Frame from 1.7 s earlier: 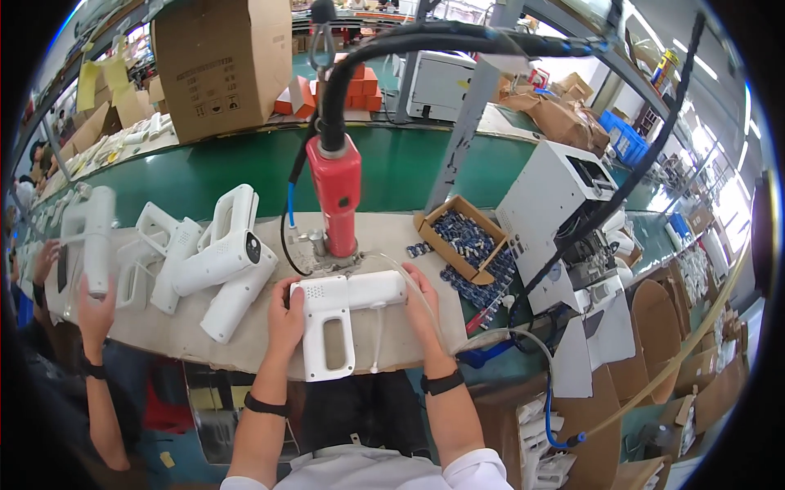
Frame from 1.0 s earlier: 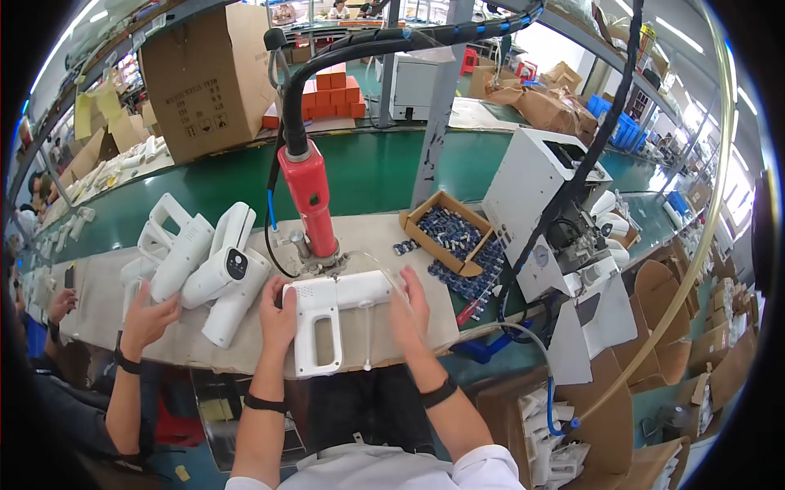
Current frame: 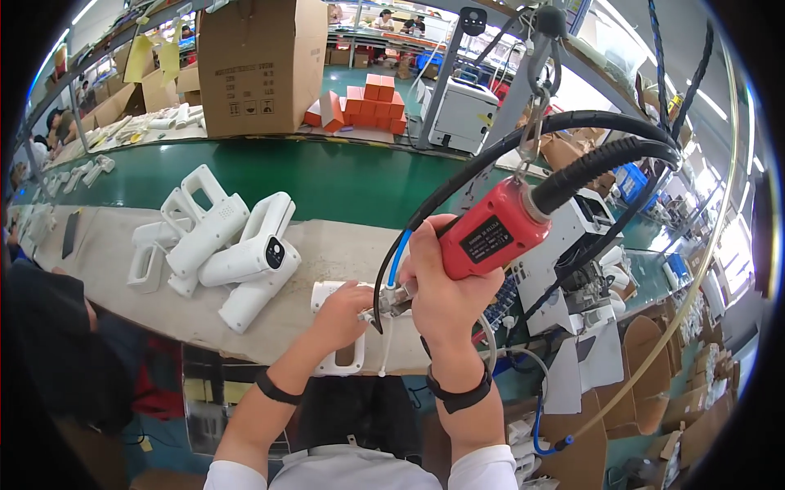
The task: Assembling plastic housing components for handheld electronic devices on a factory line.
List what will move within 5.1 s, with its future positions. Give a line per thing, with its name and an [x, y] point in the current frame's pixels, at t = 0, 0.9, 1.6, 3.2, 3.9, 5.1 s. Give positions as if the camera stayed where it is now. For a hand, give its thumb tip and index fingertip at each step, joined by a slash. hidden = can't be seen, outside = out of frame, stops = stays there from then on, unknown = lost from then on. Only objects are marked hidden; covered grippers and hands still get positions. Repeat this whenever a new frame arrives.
red hanging power screwdriver: [478, 243] [513, 261] [522, 247] [467, 253] [432, 204] [433, 237]
white gun-shaped plastic housing: [346, 306] [351, 309] [352, 305] [351, 306] [361, 309] [372, 301]
left hand: [367, 323]/[384, 305] [366, 321]/[393, 304] [412, 325]/[400, 282] [400, 325]/[389, 290] [364, 335]/[349, 290] [368, 324]/[350, 278]
right hand: [419, 226]/[426, 224] [457, 239]/[464, 233] [478, 228]/[484, 227] [434, 243]/[440, 245] [388, 199]/[394, 201] [397, 233]/[402, 232]

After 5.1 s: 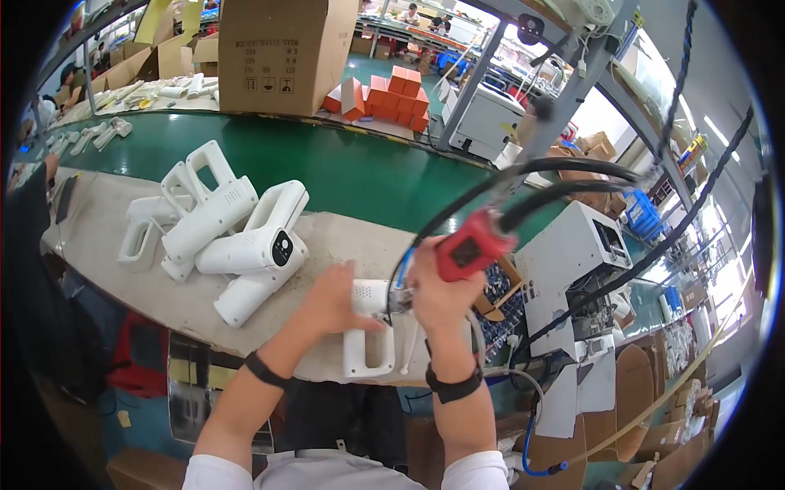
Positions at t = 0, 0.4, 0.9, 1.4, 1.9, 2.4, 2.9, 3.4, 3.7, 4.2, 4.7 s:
red hanging power screwdriver: [461, 252] [446, 203] [405, 211] [453, 225] [425, 238] [499, 228] [427, 238] [523, 252] [489, 269] [502, 276] [401, 268]
white gun-shaped plastic housing: [378, 306] [378, 307] [377, 309] [379, 304] [381, 305] [383, 299] [381, 304] [382, 282] [381, 279] [385, 280] [377, 285]
left hand: [372, 329]/[357, 278] [367, 332]/[345, 282] [368, 332]/[347, 298] [377, 337]/[340, 277] [375, 338]/[351, 279] [375, 336]/[341, 276] [376, 338]/[339, 276] [369, 314]/[340, 262] [367, 314]/[340, 262] [367, 315]/[342, 265] [361, 302]/[344, 266]
right hand: [424, 243]/[429, 243] [390, 190]/[397, 195] [362, 201]/[368, 206] [392, 211]/[396, 215] [371, 229]/[377, 234] [431, 213]/[432, 222] [385, 231]/[388, 242] [472, 242]/[475, 245] [444, 269]/[448, 275] [433, 274]/[443, 274] [352, 271]/[358, 279]

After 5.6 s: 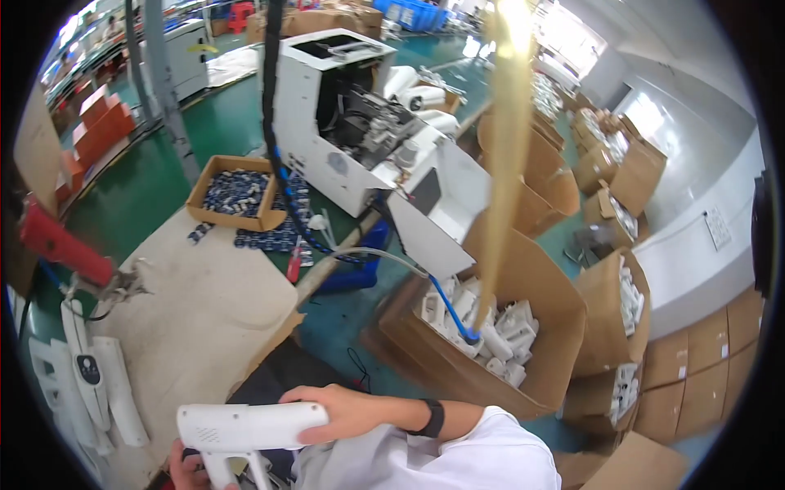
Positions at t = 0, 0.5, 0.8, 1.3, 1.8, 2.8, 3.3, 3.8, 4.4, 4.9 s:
red hanging power screwdriver: [67, 249] [67, 249] [67, 249] [67, 249] [119, 203] [229, 160] [201, 168] [181, 172] [212, 151] [189, 169]
white gun-shaped plastic housing: [245, 431] [504, 335] [492, 327] hidden hidden hidden hidden hidden hidden hidden
white gun-shaped plastic housing shell: [86, 374] [86, 374] [86, 374] [86, 374] [88, 375] [174, 361] [176, 348] stops
left hand: [232, 480]/[178, 439] [198, 457]/[180, 411] [193, 457]/[175, 412] [174, 451]/[125, 415] [108, 383]/[71, 358] [168, 350]/[149, 326] [221, 318]/[196, 291] [221, 324]/[195, 304] [230, 319]/[198, 300] [228, 333]/[193, 311]
right hand: [307, 436]/[286, 399] [534, 346]/[518, 348] [503, 339]/[492, 350] [234, 446]/[185, 382] [84, 255]/[86, 224] [149, 207]/[162, 189] [124, 211]/[131, 202] [126, 203]/[129, 198] [135, 181]/[143, 169] [118, 203]/[126, 196]

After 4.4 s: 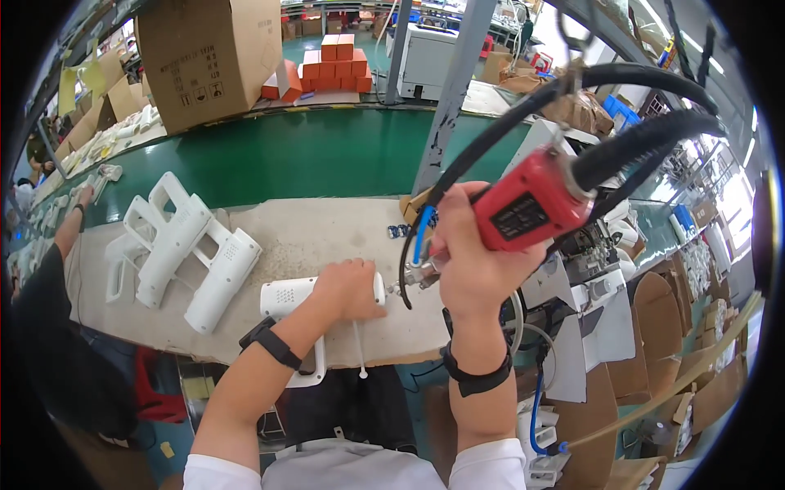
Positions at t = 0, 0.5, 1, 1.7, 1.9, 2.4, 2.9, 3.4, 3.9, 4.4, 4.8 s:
red hanging power screwdriver: [515, 214] [485, 214] [540, 235] [538, 222] [453, 175] [283, 189] stops
white gun-shaped plastic housing shell: [312, 305] [312, 302] [311, 306] [312, 303] [294, 307] [282, 314] [273, 320] [258, 309] [254, 311] stops
left hand: [382, 317]/[363, 280] [371, 324]/[351, 285] [391, 250]/[363, 227] [360, 295]/[352, 253] [316, 319]/[323, 277] [299, 324]/[307, 290] [283, 331]/[296, 292] [274, 324]/[284, 281] [267, 323]/[277, 279] [268, 322]/[279, 282] [268, 326]/[280, 286]
right hand: [452, 191]/[462, 187] [423, 195]/[430, 193] [471, 203]/[477, 205] [467, 200]/[476, 198] [398, 171]/[420, 167] [354, 353]/[369, 333] [332, 336]/[344, 295] [336, 333]/[347, 298] [323, 340]/[314, 327] [328, 341]/[320, 328] [329, 345]/[316, 328]

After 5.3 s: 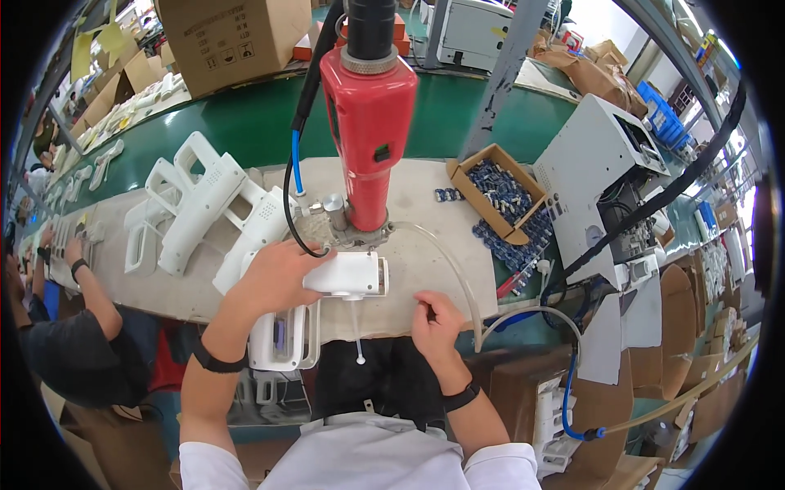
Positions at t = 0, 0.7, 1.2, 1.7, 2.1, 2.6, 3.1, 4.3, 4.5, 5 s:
red hanging power screwdriver: [368, 137] [368, 137] [368, 137] [368, 137] [368, 137] [368, 137] [368, 137] [505, 110] [511, 118] [503, 127]
white gun-shaped plastic housing shell: [304, 282] [311, 282] [313, 283] [315, 285] [314, 283] [296, 299] [288, 301] [319, 265] [317, 265] [314, 254]
left hand: [317, 296]/[331, 255] [324, 300]/[338, 257] [336, 306]/[339, 256] [370, 299]/[358, 253] [330, 310]/[323, 246] [318, 325]/[311, 275] [315, 325]/[304, 274] [370, 271]/[364, 232] [368, 272]/[365, 233] [362, 264]/[360, 227]
right hand: [424, 301]/[420, 296] [419, 303]/[415, 298] [413, 305]/[412, 298] [411, 309]/[412, 301] [413, 301]/[409, 298] [274, 272]/[283, 282] [313, 259]/[322, 276] [459, 102]/[478, 99] [472, 116]/[485, 111] [467, 131]/[482, 123]

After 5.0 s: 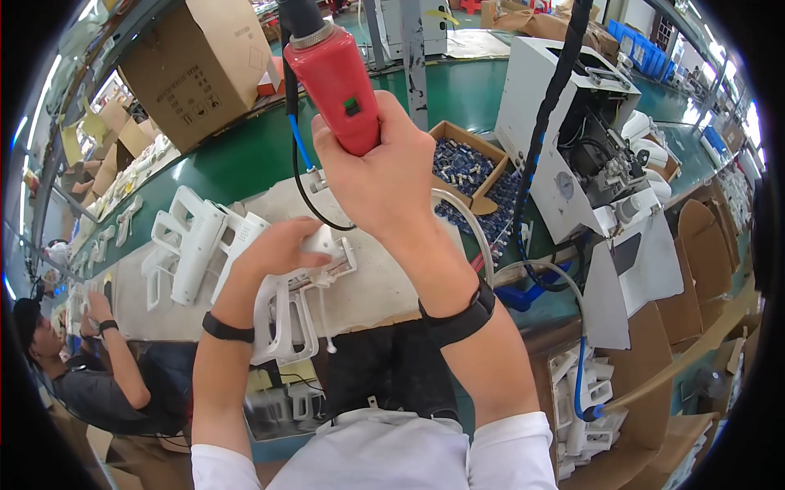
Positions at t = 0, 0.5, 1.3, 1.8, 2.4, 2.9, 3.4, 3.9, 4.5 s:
red hanging power screwdriver: [343, 108] [377, 112] [382, 113] [387, 113] hidden hidden [393, 119] [393, 121] [401, 121]
white gun-shaped plastic housing shell: [285, 263] [262, 278] [211, 320] [218, 330] [218, 332] [224, 343] [225, 351] [223, 341] [217, 336]
left hand: [326, 265]/[323, 233] [312, 275]/[309, 237] [201, 330]/[230, 274] [182, 322]/[233, 275] [179, 315]/[233, 276] [183, 322]/[230, 275] [183, 329]/[232, 284] [195, 346]/[245, 294] [194, 351]/[241, 297]
right hand: [320, 124]/[343, 111] [330, 130]/[355, 119] [301, 142]/[330, 114] [304, 142]/[332, 114] unknown

